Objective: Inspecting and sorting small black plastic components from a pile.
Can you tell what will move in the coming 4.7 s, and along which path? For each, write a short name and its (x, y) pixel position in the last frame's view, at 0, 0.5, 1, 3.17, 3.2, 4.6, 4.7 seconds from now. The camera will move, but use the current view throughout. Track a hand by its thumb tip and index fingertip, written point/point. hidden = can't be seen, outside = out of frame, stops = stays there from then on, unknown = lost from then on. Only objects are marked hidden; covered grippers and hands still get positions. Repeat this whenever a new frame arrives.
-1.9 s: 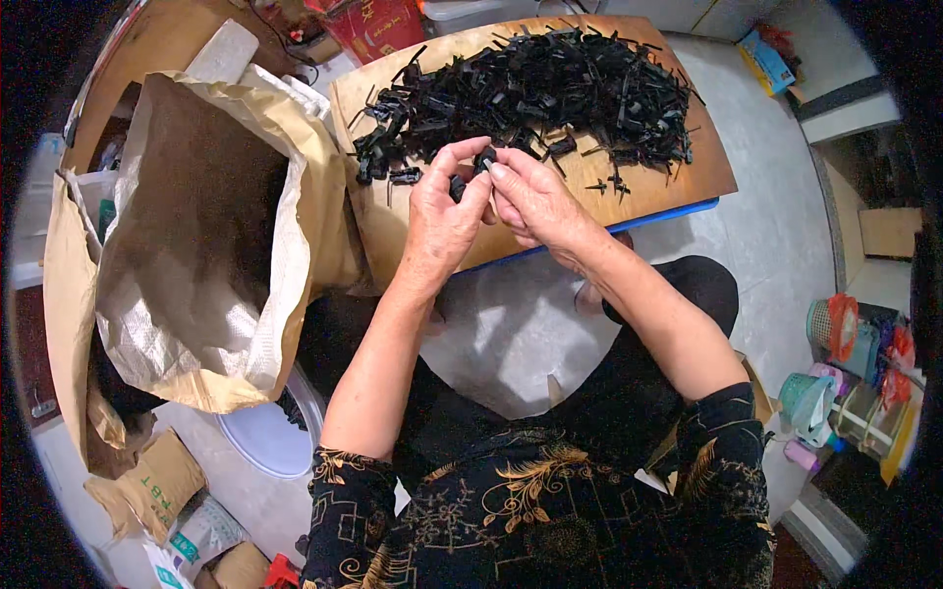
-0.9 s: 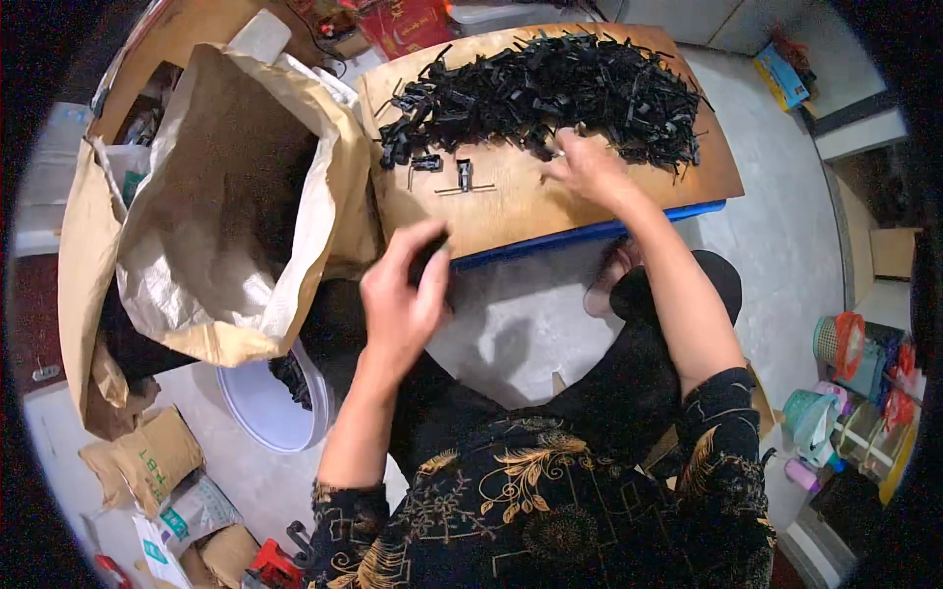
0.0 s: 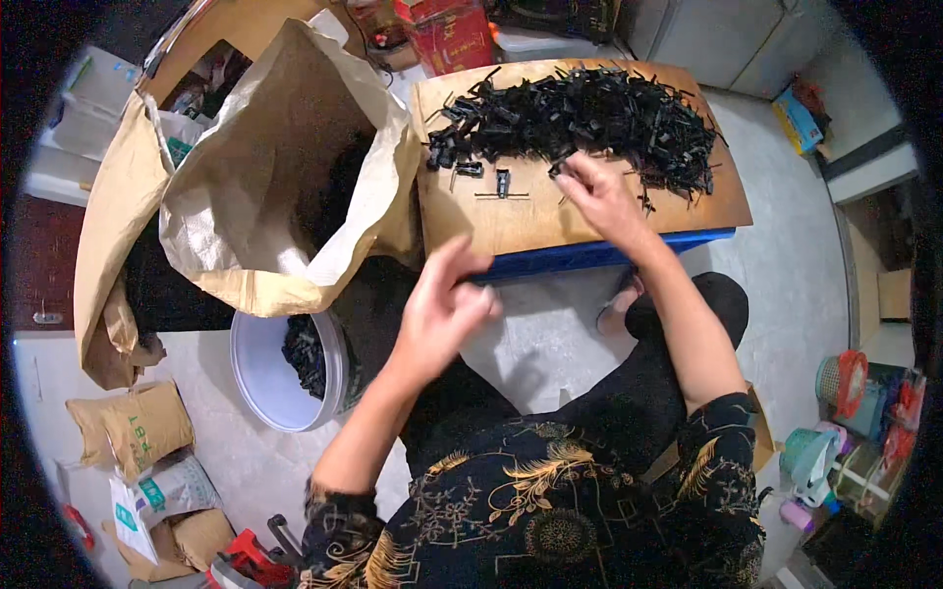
black plastic component: (560, 171) (550, 158) (543, 160) (526, 153) (523, 150) (538, 185) (535, 186)
small metal trimming blade: hidden hidden (551, 170) (536, 162) (535, 159) hidden hidden
left hand: (491, 298)/(465, 239) (538, 156)/(545, 147) (548, 179)/(543, 157) (528, 171)/(522, 147) (525, 166)/(518, 142) (549, 198)/(544, 185) (547, 199)/(542, 186)
right hand: (559, 182)/(566, 182) (561, 199)/(556, 183) (557, 166)/(542, 161) (541, 163)/(531, 156) (544, 159)/(533, 149) (550, 193)/(546, 208) (546, 196)/(543, 208)

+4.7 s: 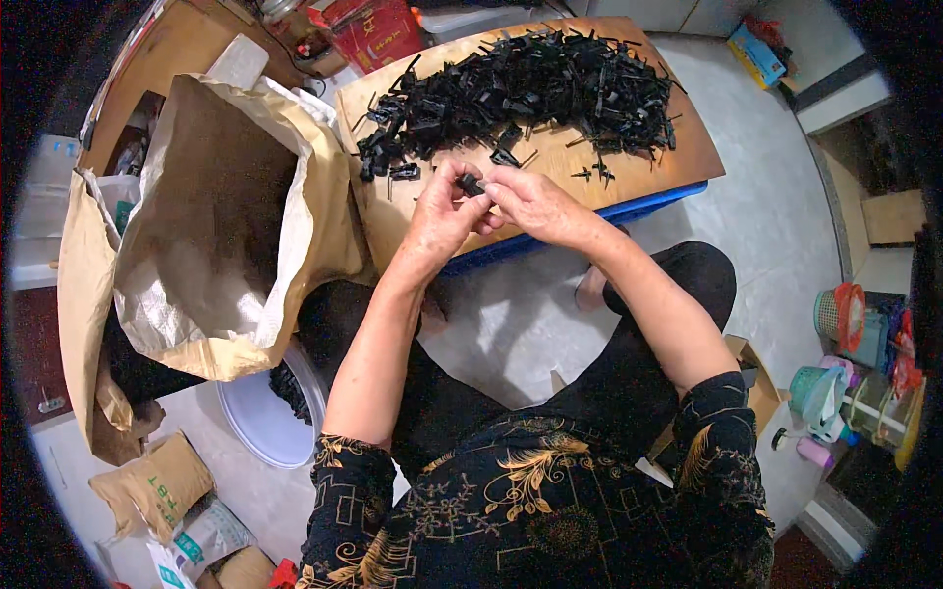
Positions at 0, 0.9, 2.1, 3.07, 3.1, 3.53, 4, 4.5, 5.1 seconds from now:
black plastic component: (469, 184) (452, 214) hidden hidden hidden (448, 226) (460, 242) hidden hidden
black plastic component: (504, 158) (507, 164) (469, 183) (465, 180) (464, 179) (449, 171) (486, 196) (485, 176) (478, 169)
small metal trimming blade: hidden hidden (488, 182) (492, 162) (492, 161) (494, 152) (502, 161) (492, 158) (480, 176)
left hand: (488, 192)/(481, 178) (450, 168)/(458, 182) (496, 190)/(476, 174) (483, 188)/(467, 170) (482, 187)/(467, 167) (453, 167)/(454, 143) (485, 193)/(498, 168) (481, 191)/(485, 161) (476, 187)/(477, 160)
right hand: (486, 189)/(487, 202) (530, 173)/(531, 162) (500, 183)/(501, 187) (482, 182)/(489, 189) (481, 180)/(488, 187) (486, 163)/(484, 170) (492, 185)/(474, 177) (498, 172)/(485, 180) (487, 177)/(470, 170)

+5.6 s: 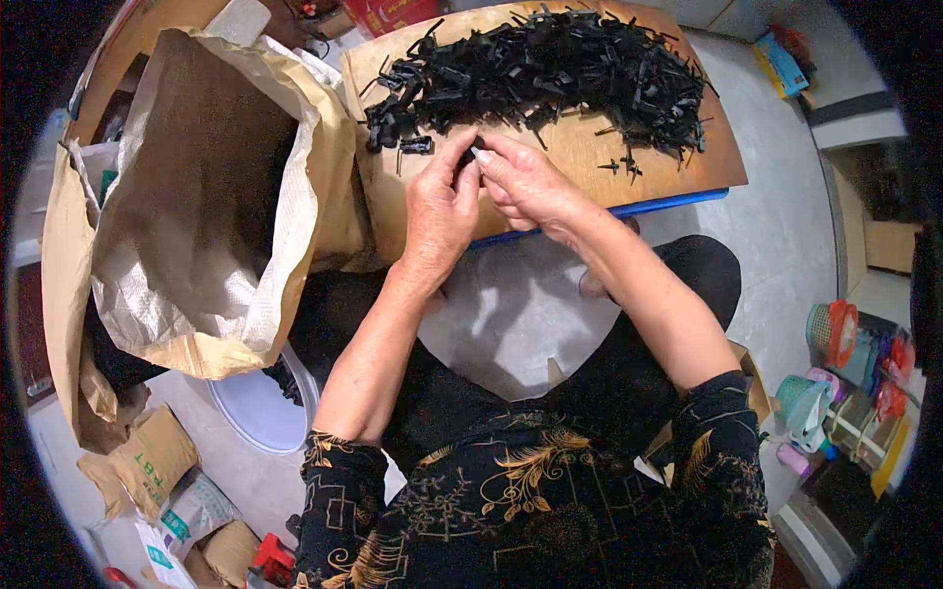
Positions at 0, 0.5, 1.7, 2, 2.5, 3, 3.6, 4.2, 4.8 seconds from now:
black plastic component: (474, 150) (397, 176) (499, 177) (488, 174) hidden hidden (464, 170) (492, 188) (497, 192)
black plastic component: hidden (461, 158) (515, 160) (507, 161) (506, 169) (500, 170) (491, 151) (533, 196) (522, 175)
small metal trimming blade: (477, 153) hidden hidden hidden hidden (510, 173) (527, 143) (549, 155) (545, 149)
left hand: (470, 164)/(473, 132) (380, 133)/(384, 138) (541, 177)/(518, 150) (529, 177)/(508, 147) (522, 186)/(508, 163) (514, 186)/(500, 157) (503, 161)/(492, 123) (530, 188)/(538, 165) (528, 191)/(536, 158)
right hand: (482, 151)/(467, 147) (481, 182)/(486, 167) (549, 194)/(546, 186) (540, 191)/(538, 187) (532, 178)/(533, 185) (517, 177)/(520, 185) (532, 153)/(517, 157) (545, 182)/(515, 174) (533, 158)/(521, 162)

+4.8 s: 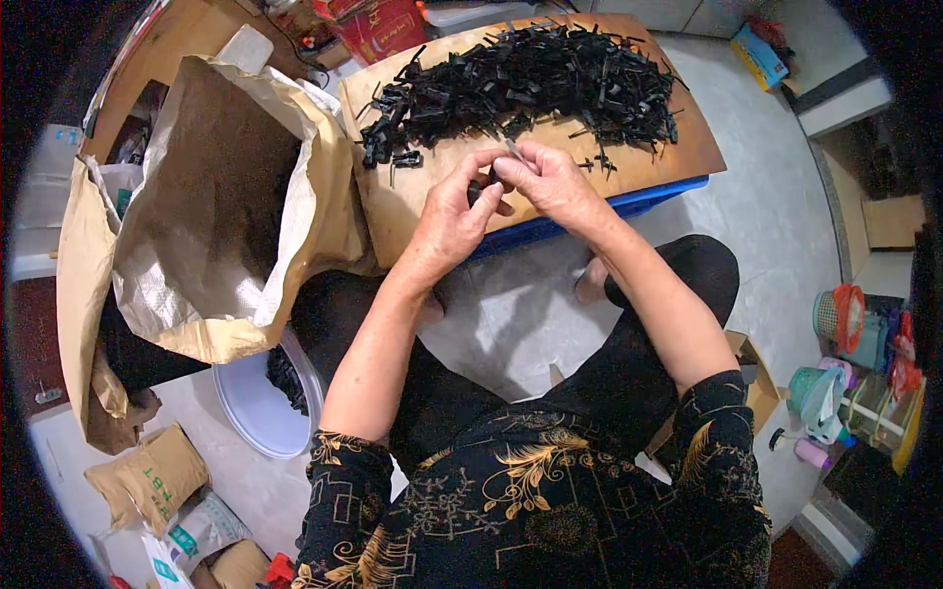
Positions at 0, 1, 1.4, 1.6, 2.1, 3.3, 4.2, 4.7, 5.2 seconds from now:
black plastic component: (474, 191) (453, 189) (406, 224) hidden hidden hidden hidden hidden hidden
black plastic component: (495, 174) (471, 164) (426, 195) (374, 347) hidden hidden hidden hidden hidden
black plastic component: hidden hidden hidden (519, 133) (485, 147) (482, 177) (487, 187) (461, 177) (497, 203)
small metal trimming blade: (513, 149) (473, 167) (512, 145) (509, 150) (501, 162) (508, 196) (497, 186) (502, 171) (525, 173)
left hand: (502, 188)/(508, 159) (469, 178)/(466, 154) (430, 210)/(428, 177) (373, 351)/(369, 320) (309, 367)/(291, 347) (495, 184)/(487, 162) (496, 199)/(489, 177) (469, 172)/(457, 160) (496, 197)/(505, 172)
right hand: (501, 157)/(494, 163) (475, 164)/(463, 166) (499, 165)/(507, 153) (517, 154)/(533, 143) (498, 176)/(511, 175) (522, 203)/(519, 194) (504, 189)/(508, 198) (503, 172)/(505, 181) (519, 186)/(500, 183)

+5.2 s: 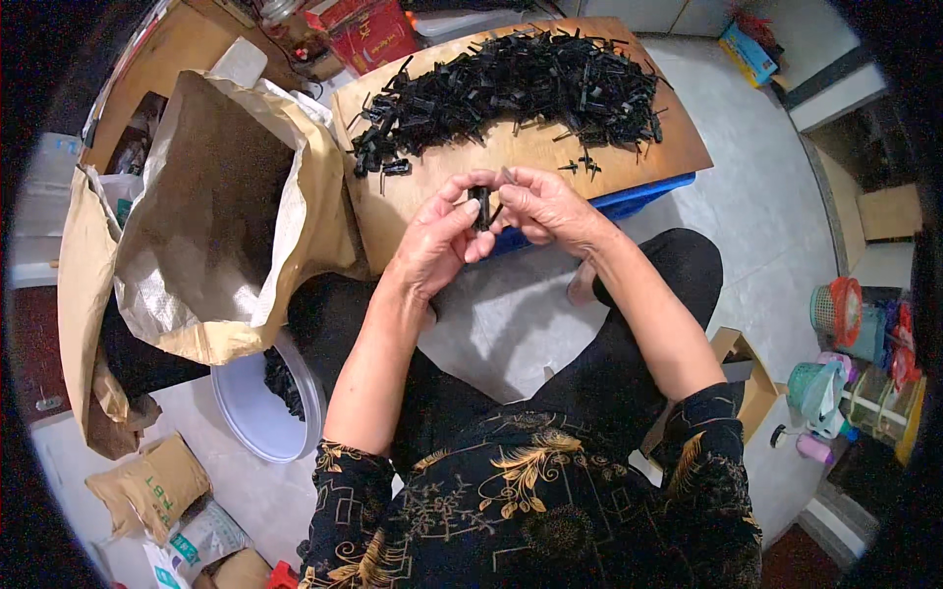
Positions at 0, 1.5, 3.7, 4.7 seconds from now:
black plastic component: (480, 206) (470, 185) (493, 196) (447, 210)
small metal trimming blade: (507, 177) (472, 188) hidden hidden
left hand: (478, 200)/(488, 176) (473, 202)/(470, 173) (486, 186)/(484, 175) (432, 182)/(437, 186)
right hand: (501, 189)/(484, 187) (478, 188)/(466, 186) (500, 127)/(489, 118) (512, 170)/(518, 156)

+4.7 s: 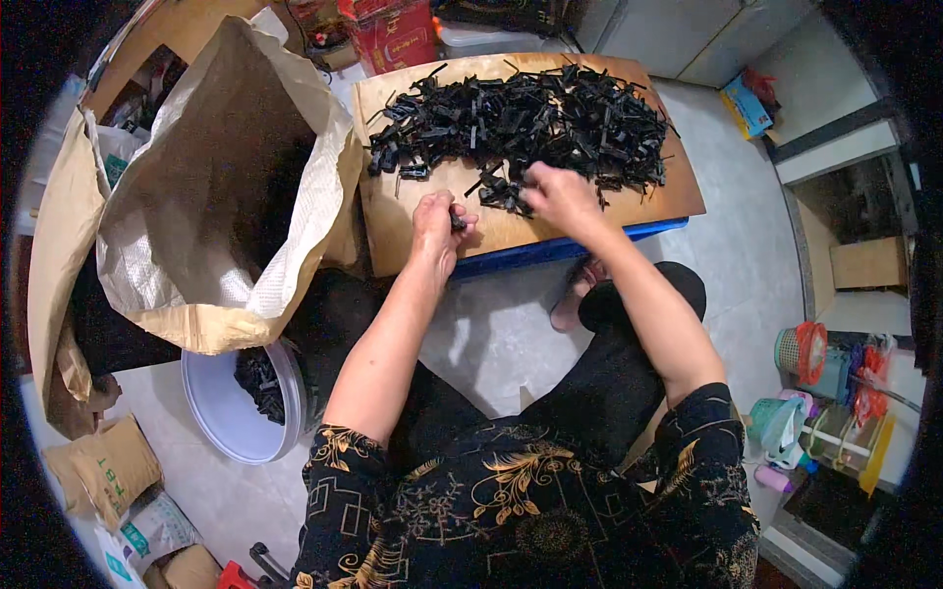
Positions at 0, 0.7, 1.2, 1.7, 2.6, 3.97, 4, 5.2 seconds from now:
black plastic component: (457, 222) (457, 233) (472, 257) hidden hidden (489, 261) (490, 261) hidden
black plastic component: (501, 196) (499, 196) (500, 199) (507, 194) (503, 203) (517, 227) (516, 225) (497, 187)
small metal trimming blade: hidden hidden hidden hidden hidden (533, 193) (535, 190) (500, 194)
left hand: (446, 192)/(450, 197) (461, 192)/(468, 192) (496, 201)/(521, 220) (517, 205)/(510, 186) (513, 217)/(504, 193) (519, 215)/(532, 197) (519, 215)/(531, 196) (493, 202)/(495, 182)
right hand: (527, 193)/(534, 180) (512, 183)/(518, 158) (527, 226)/(511, 204) (538, 205)/(534, 200) (519, 210)/(519, 217) (520, 208)/(503, 204) (520, 208)/(503, 204) (505, 195)/(490, 197)

